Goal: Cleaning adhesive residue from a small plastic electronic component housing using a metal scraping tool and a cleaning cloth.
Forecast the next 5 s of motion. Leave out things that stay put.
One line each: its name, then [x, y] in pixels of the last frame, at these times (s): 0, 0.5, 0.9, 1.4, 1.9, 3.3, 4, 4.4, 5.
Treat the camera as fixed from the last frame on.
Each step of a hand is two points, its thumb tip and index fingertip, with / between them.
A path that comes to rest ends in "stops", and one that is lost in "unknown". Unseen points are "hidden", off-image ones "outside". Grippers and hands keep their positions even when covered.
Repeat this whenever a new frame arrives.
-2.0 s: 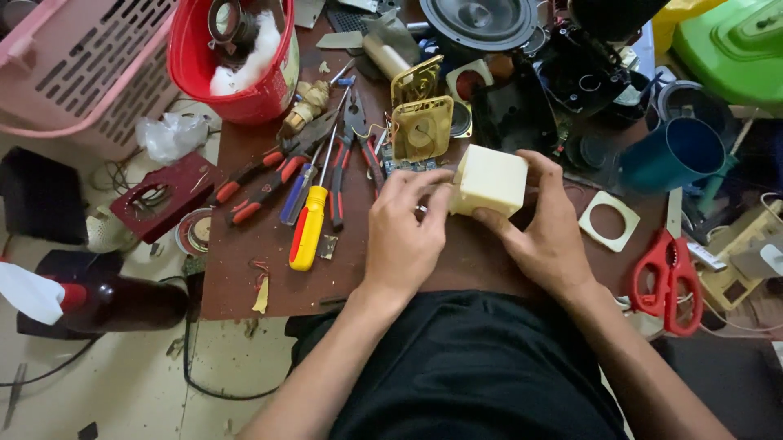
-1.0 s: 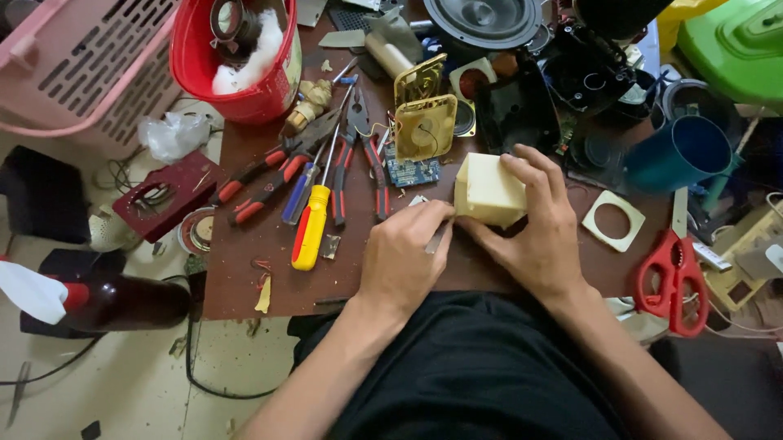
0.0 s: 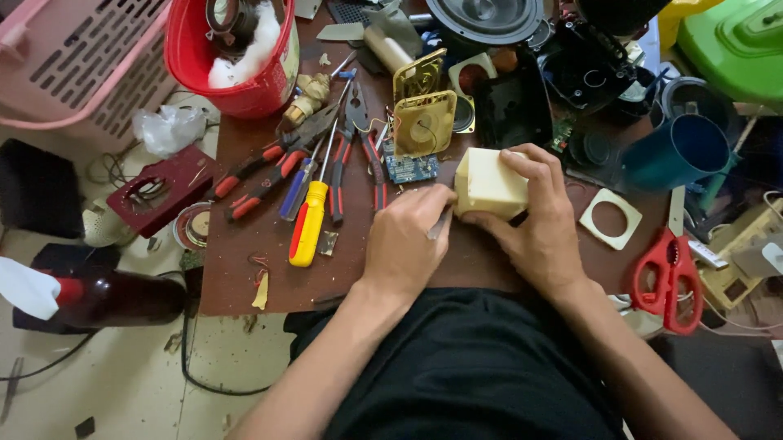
cream plastic cube housing: [492, 183] [492, 183] [490, 183] [491, 183] [490, 184] [493, 192] [488, 211] stops
flat metal file: [439, 224] [439, 235] [440, 232] [439, 233] [438, 237] [426, 224] [372, 195] [357, 161] [362, 163]
double-edge razor blade: [418, 196] [418, 196] [418, 196] [418, 196] [418, 196] [418, 196] [418, 196] [418, 196] [434, 181]
left hand: [448, 212]/[453, 203] [447, 222]/[452, 212] [447, 217]/[450, 212] [447, 215]/[453, 207] [449, 220]/[452, 215] [448, 202]/[442, 190] [427, 167]/[422, 173] [414, 175]/[404, 181] [412, 208]/[401, 196]
right hand: [467, 216]/[505, 156] [467, 215]/[505, 157] [466, 215]/[504, 157] [466, 215]/[504, 155] [466, 215]/[503, 156] [472, 221]/[517, 160] [461, 233]/[502, 155] [464, 235]/[489, 163] [465, 239]/[506, 177]

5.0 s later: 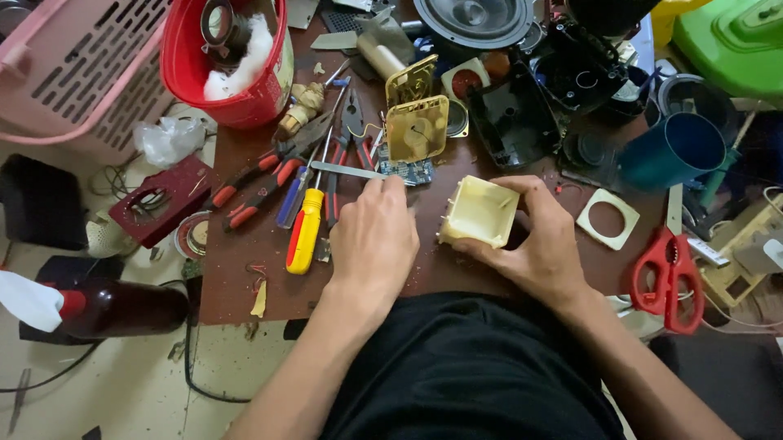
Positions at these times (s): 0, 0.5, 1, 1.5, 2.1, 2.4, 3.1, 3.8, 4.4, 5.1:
cream plastic cube housing: [481, 214] [487, 192] [483, 186] [477, 187] [484, 192] [483, 188] [477, 188] [477, 190] [490, 189] [481, 202]
double-edge razor blade: [426, 188] [440, 173] [441, 164] [442, 174] [456, 177] [464, 168] [448, 179] [442, 184] [424, 183] hidden
left hand: [407, 214]/[396, 202] [443, 187]/[445, 172] [437, 170]/[443, 166] [435, 174]/[444, 181] [453, 181]/[459, 185] [460, 171]/[464, 172] [450, 182]/[459, 189] [438, 187]/[441, 190] [428, 185]/[425, 184] [442, 197]/[441, 202]
right hand: [460, 244]/[498, 181] [492, 234]/[504, 148] [457, 213]/[506, 152] [467, 214]/[495, 145] [491, 217]/[500, 144] [496, 217]/[498, 142] [452, 212]/[489, 144] [448, 212]/[488, 147] [455, 205]/[512, 144] [459, 218]/[490, 167]

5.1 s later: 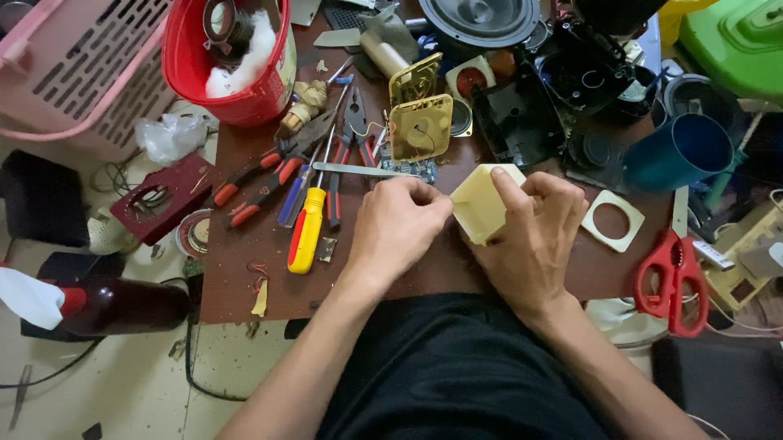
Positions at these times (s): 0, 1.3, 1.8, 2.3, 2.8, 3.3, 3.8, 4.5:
cream plastic cube housing: [486, 203] [485, 199] [485, 198] [487, 196] [533, 183] [483, 191] stops
flat metal file: [365, 171] [365, 171] [365, 171] [365, 171] [365, 171] [365, 171] [364, 173] [360, 196]
left hand: [446, 198]/[444, 203] [434, 214]/[426, 195] [436, 204]/[430, 199] [384, 203]/[382, 181] [392, 220]/[383, 205] [378, 223]/[367, 211] [371, 202]/[362, 198] [365, 156]/[361, 146]
right hand: [463, 219]/[495, 168] [468, 214]/[504, 163] [465, 214]/[499, 161] [466, 212]/[508, 158] [508, 188]/[575, 158] [454, 209]/[501, 158] [453, 208]/[501, 156] [451, 209]/[506, 147]

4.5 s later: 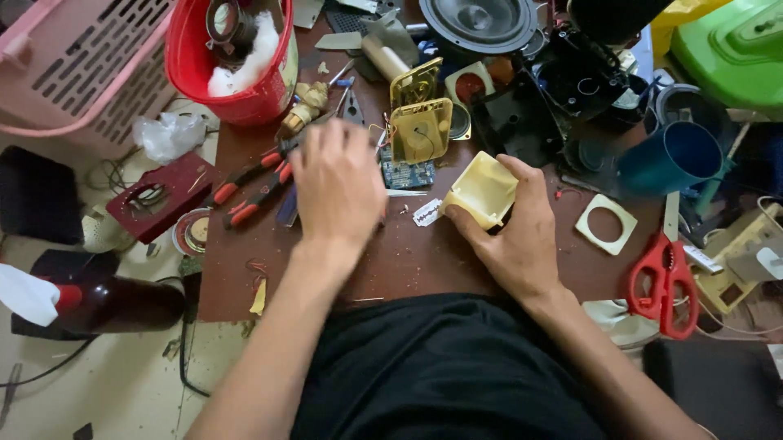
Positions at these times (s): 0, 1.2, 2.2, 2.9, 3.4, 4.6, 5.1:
cream plastic cube housing: [482, 192] [499, 191] [485, 199] [476, 208] stops
metal tweezers: hidden [327, 133] [402, 206] [430, 210] [405, 207] [427, 208] [433, 210]
gold panels wired to a blue circuit board: [417, 128] [390, 127] stops
left hand: [366, 156]/[363, 147] [309, 102]/[313, 95] [408, 218]/[406, 217] [450, 207]/[440, 207] [434, 197]/[437, 202] [447, 202]/[441, 202] [453, 204]/[444, 203]
right hand: [451, 210]/[505, 150] [463, 208]/[535, 155] [462, 216]/[506, 170] [461, 222]/[487, 172] [456, 225]/[485, 172] [456, 224]/[495, 168] [459, 224]/[492, 170]

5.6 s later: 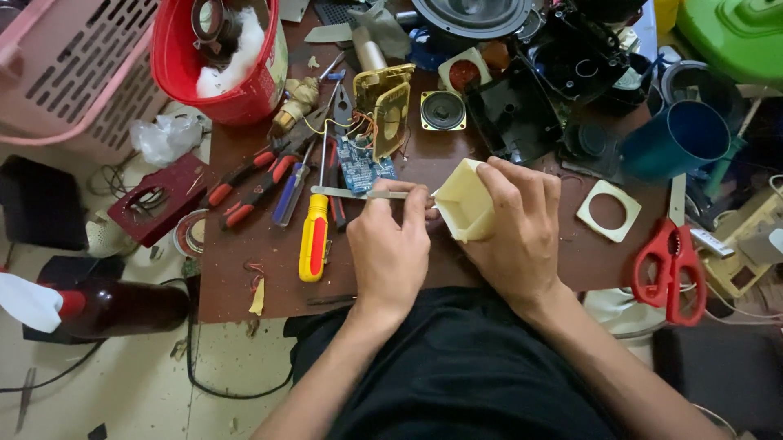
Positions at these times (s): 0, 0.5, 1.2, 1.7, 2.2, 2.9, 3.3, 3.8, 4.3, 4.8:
cream plastic cube housing: [466, 200] [470, 197] [487, 186] [492, 184] [482, 191] [505, 189] [507, 187] [497, 189] [489, 199] [495, 200]
flat metal file: [349, 194] [349, 194] [349, 194] [349, 194] [349, 194] [349, 194] [349, 194] [367, 212] [338, 229] [338, 229]
double-edge razor blade: [439, 199] [439, 199] [439, 199] [439, 199] [439, 199] [439, 199] [439, 199] [440, 198] [448, 173] [461, 168]
metal tweezers: [398, 194] [399, 195] [402, 188] [403, 188] [399, 192] [420, 169] [433, 156] stops
left hand: [420, 185]/[422, 194] [422, 185]/[422, 190] [423, 179]/[430, 179] [433, 178]/[433, 179] [427, 180]/[428, 183] [445, 158]/[419, 148] [438, 200]/[431, 194] [429, 210]/[424, 188] [448, 178]/[453, 174] [463, 170]/[467, 172]
right hand: [457, 216]/[478, 164] [451, 216]/[486, 160] [458, 210]/[506, 149] [457, 204]/[515, 145] [455, 211]/[503, 153] [506, 178]/[523, 145] [515, 173]/[523, 143] [496, 190]/[516, 141] [480, 203]/[491, 162] [475, 191]/[491, 167]

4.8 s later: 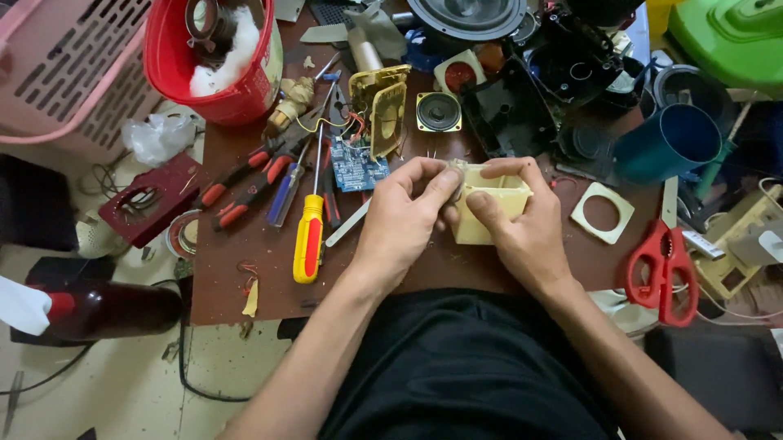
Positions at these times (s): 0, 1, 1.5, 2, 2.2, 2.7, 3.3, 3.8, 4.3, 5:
cream plastic cube housing: [489, 203] [489, 202] [484, 203] [475, 183] stops
double-edge razor blade: [456, 171] [458, 178] [451, 189] [446, 186] [445, 185] [440, 182] [439, 170] [439, 166] stops
left hand: [458, 172]/[462, 175] [456, 176]/[464, 184] [450, 189]/[453, 201] [430, 175]/[435, 187] [434, 175]/[439, 189] [437, 178]/[446, 193] [437, 173]/[441, 180] stops
right hand: [470, 194]/[486, 170] [471, 193]/[487, 174] [456, 209]/[487, 176] [438, 209]/[515, 123] [441, 213]/[498, 137] [443, 213]/[501, 136] [444, 209]/[502, 139] stops

